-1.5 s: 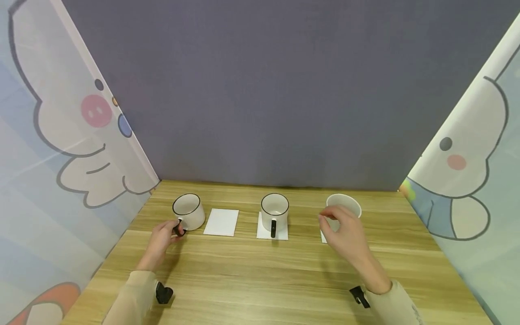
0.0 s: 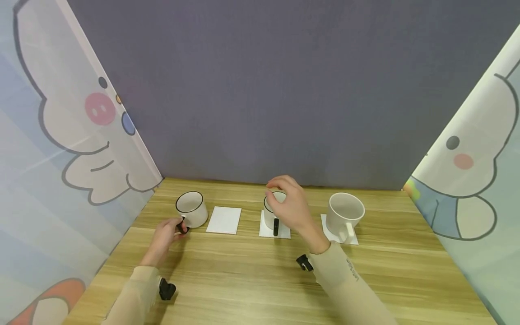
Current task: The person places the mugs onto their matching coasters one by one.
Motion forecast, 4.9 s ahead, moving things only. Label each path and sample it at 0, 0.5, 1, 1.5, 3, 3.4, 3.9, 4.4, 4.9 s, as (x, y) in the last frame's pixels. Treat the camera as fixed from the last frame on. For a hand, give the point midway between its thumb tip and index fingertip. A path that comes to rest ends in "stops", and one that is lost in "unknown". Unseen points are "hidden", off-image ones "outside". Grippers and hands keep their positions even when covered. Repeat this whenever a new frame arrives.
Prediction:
right hand: (266, 192) (248, 190) (238, 192) (230, 199) (235, 232) stops

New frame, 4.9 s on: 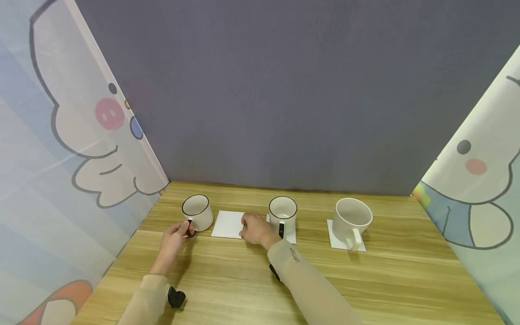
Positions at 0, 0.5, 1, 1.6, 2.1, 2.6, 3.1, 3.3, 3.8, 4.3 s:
white mug with black rim and handle: (197, 213) (198, 212) (199, 209) (202, 206) (209, 205) (216, 207) (222, 209) (223, 211) stops
left hand: (184, 229) (185, 229) (185, 226) (189, 223) (196, 222) (204, 225) (211, 227) (212, 228) (215, 231) (217, 231)

